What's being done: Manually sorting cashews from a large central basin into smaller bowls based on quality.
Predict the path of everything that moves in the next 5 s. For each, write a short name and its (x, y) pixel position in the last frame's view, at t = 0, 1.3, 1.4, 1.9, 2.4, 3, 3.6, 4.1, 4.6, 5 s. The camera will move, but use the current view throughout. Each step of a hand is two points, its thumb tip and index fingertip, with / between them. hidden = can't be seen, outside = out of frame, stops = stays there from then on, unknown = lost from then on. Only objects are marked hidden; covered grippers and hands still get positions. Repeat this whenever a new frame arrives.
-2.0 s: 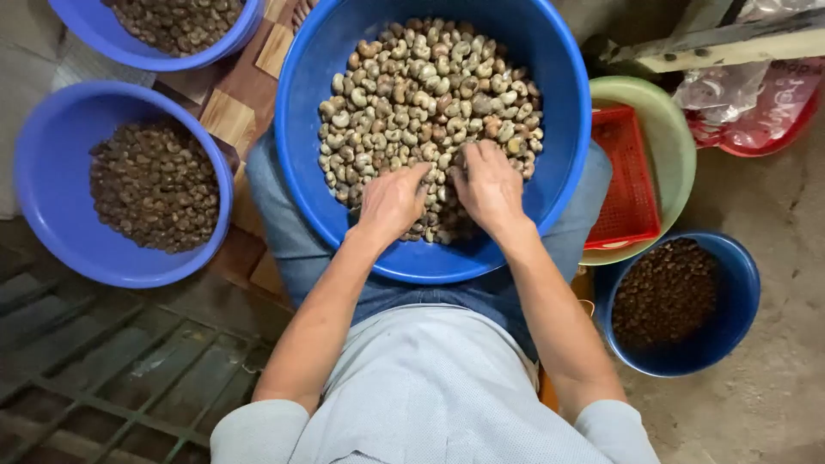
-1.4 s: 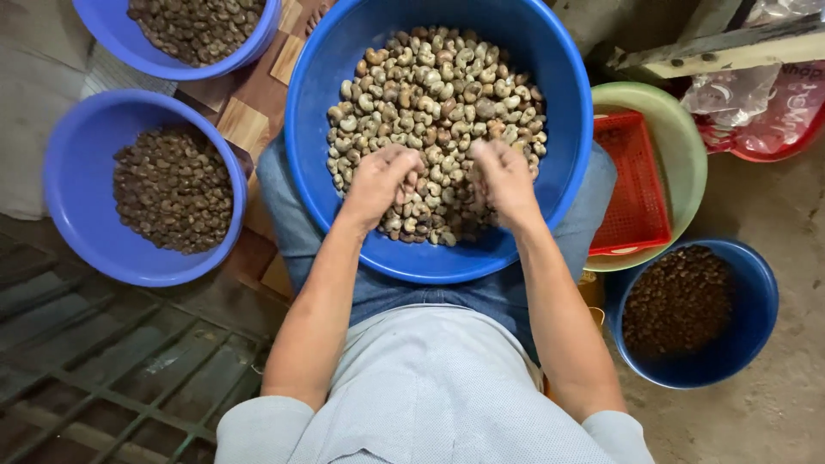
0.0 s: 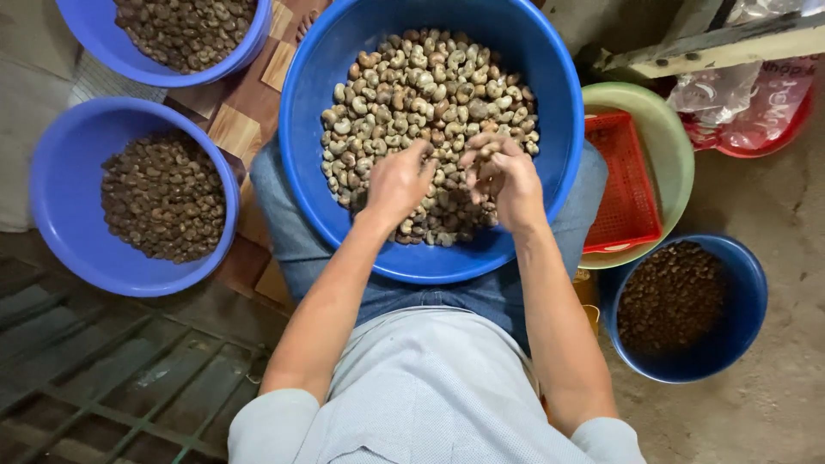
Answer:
handful of cashews: (485, 161) hidden hidden (451, 170) (572, 164) (610, 183) (602, 137) stops
left hand: (434, 165)/(431, 154) (438, 142)/(438, 133) (435, 136)/(432, 133) (408, 139)/(414, 141) (557, 174)/(581, 150) (423, 176)/(429, 168) (413, 127)/(417, 146) (418, 144)/(413, 139) (388, 142)/(400, 141) (406, 164)/(392, 160)
right hand: (495, 154)/(476, 139) (461, 137)/(479, 144) (457, 145)/(464, 136) (463, 140)/(445, 141) (625, 137)/(587, 138) (643, 175)/(633, 167) (465, 161)/(480, 153) (480, 148)/(483, 135) (464, 140)/(473, 145) (483, 123)/(475, 149)

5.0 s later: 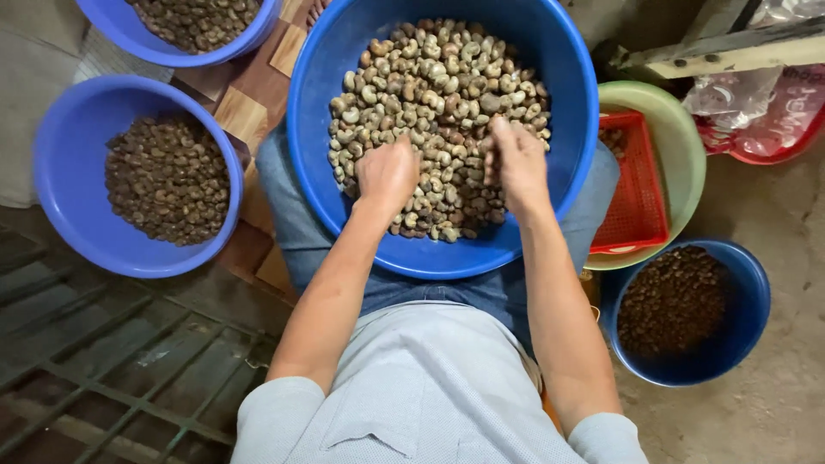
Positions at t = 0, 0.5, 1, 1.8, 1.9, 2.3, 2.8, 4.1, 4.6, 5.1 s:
handful of cashews: hidden hidden hidden (480, 172) (476, 170) (555, 161) (639, 192) hidden hidden hidden
left hand: (417, 158)/(403, 153) (398, 135)/(407, 144) (424, 171)/(421, 166) (410, 130)/(415, 140) (431, 125)/(433, 133) (574, 173)/(587, 149) (426, 170)/(427, 159) (427, 157)/(422, 171) (431, 182)/(421, 189) (419, 191)/(421, 179)
right hand: (500, 119)/(491, 145) (463, 154)/(477, 150) (480, 144)/(478, 160) (490, 147)/(468, 150) (494, 135)/(457, 148) (571, 128)/(539, 126) (672, 183)/(658, 183) (460, 176)/(469, 174) (450, 164)/(463, 167) (468, 150)/(466, 159)

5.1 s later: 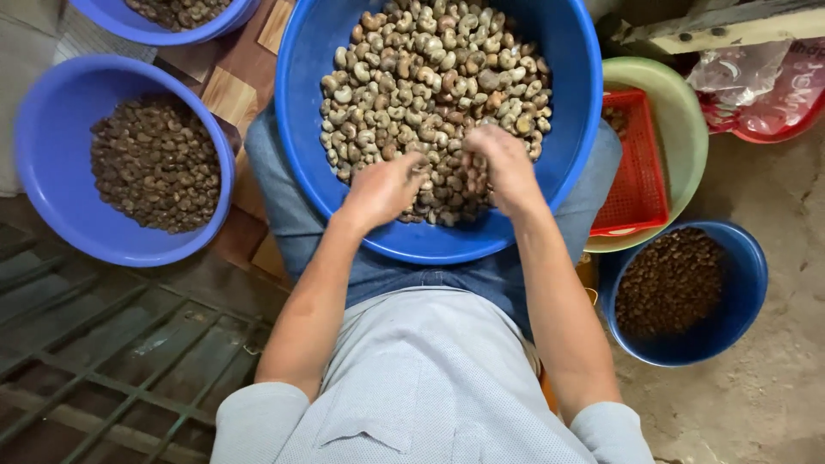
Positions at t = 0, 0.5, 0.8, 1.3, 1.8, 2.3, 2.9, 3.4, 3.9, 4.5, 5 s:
handful of cashews: hidden hidden hidden (515, 167) (524, 159) (533, 150) hidden hidden (517, 155) (530, 133) (676, 138)
left hand: (419, 177)/(421, 165) (423, 181)/(429, 165) (425, 179)/(424, 169) (426, 144)/(432, 159) (446, 162)/(444, 160) (451, 157)/(446, 148) (420, 145)/(432, 155) (437, 170)/(437, 169) (446, 167)/(438, 172) (528, 159)/(536, 129) (417, 201)/(436, 188)
right hand: (470, 134)/(467, 143) (453, 185)/(453, 181) (433, 204)/(444, 186) (515, 135)/(502, 149) (477, 174)/(474, 147) (552, 113)/(527, 120) (481, 150)/(485, 130) (485, 148)/(499, 141) (531, 118)/(509, 136) (557, 108)/(511, 116) (739, 112)/(704, 98)

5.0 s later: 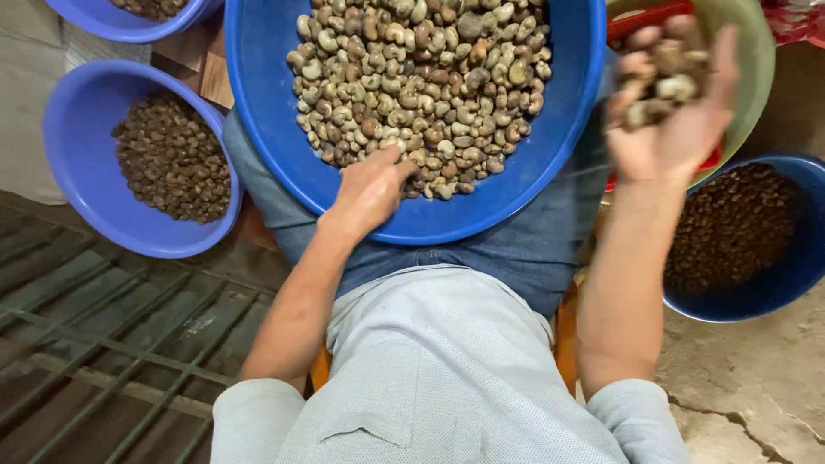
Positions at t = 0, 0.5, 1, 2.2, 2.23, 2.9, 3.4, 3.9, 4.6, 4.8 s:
handful of cashews: (660, 82) (654, 117) hidden hidden hidden hidden hidden hidden hidden hidden
left hand: (392, 184)/(412, 168) (414, 163)/(422, 158) (427, 158)/(425, 152) (391, 158)/(375, 139) (392, 157)/(376, 138) (396, 160)/(397, 152) (390, 147)/(390, 150) (388, 152)/(385, 151) (375, 141)/(382, 134) (353, 128)/(372, 124)
right hand: (735, 39)/(691, 27) (702, 100)/(670, 105) (700, 79)/(713, 56) (450, 131)/(453, 111) (458, 125)/(459, 106) (431, 145)/(445, 138) (428, 106)/(439, 146) (428, 144)/(432, 122) (422, 107)/(434, 144) (411, 155)/(415, 144)

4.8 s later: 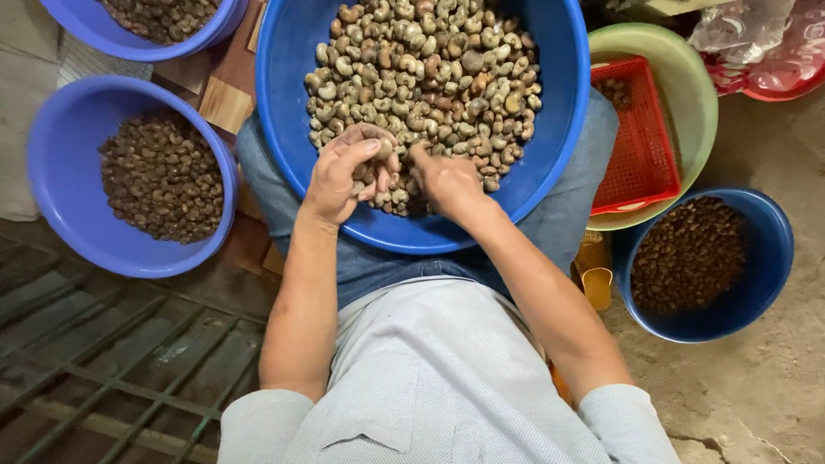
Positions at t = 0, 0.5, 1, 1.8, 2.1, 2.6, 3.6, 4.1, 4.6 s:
handful of cashews: hidden hidden (451, 159) (628, 126) (656, 149) hidden hidden hidden hidden
left hand: (375, 141)/(391, 139) (401, 146)/(392, 134) (434, 121)/(428, 121) (406, 175)/(411, 148) (404, 211)/(404, 183) (404, 194)/(401, 188) (421, 191)/(414, 189) (406, 174)/(416, 165) (412, 174)/(409, 163)
right hand: (417, 173)/(421, 163) (423, 169)/(432, 163) (470, 119)/(436, 142) (682, 91)/(637, 92) (687, 130)/(671, 133) (645, 113)/(643, 96) (468, 125)/(462, 148) (437, 173)/(438, 154) (439, 142)/(453, 161)

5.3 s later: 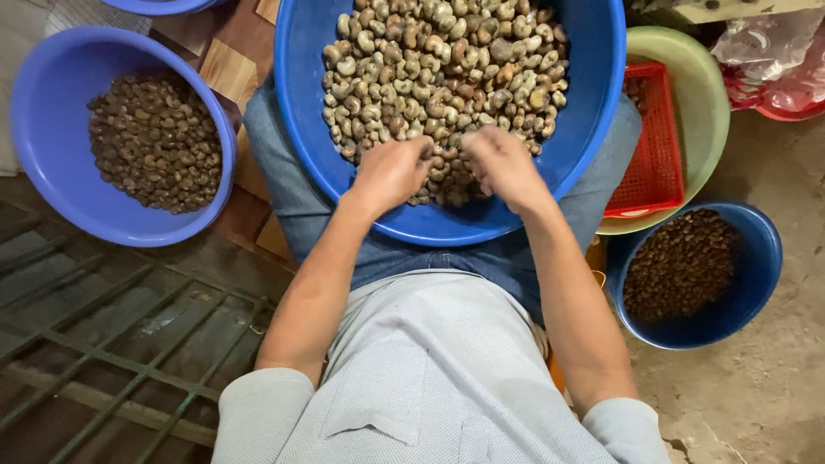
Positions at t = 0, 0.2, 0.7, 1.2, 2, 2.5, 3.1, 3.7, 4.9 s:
handful of cashews: hidden hidden hidden (504, 159) (484, 170) (475, 170) (506, 168) (644, 165) hidden
left hand: (424, 164)/(424, 158) (418, 167)/(414, 154) (414, 155)/(411, 152) (437, 151)/(436, 144) (420, 165)/(417, 151) (435, 150)/(432, 145) (527, 174)/(547, 155) (589, 242)/(595, 232) (425, 199)/(424, 192)
right hand: (466, 138)/(469, 154) (479, 126)/(475, 148) (444, 187)/(447, 174) (503, 127)/(505, 143) (477, 144)/(479, 156) (472, 132)/(466, 148) (538, 122)/(501, 127) (686, 159)/(657, 136) (469, 185)/(478, 182)

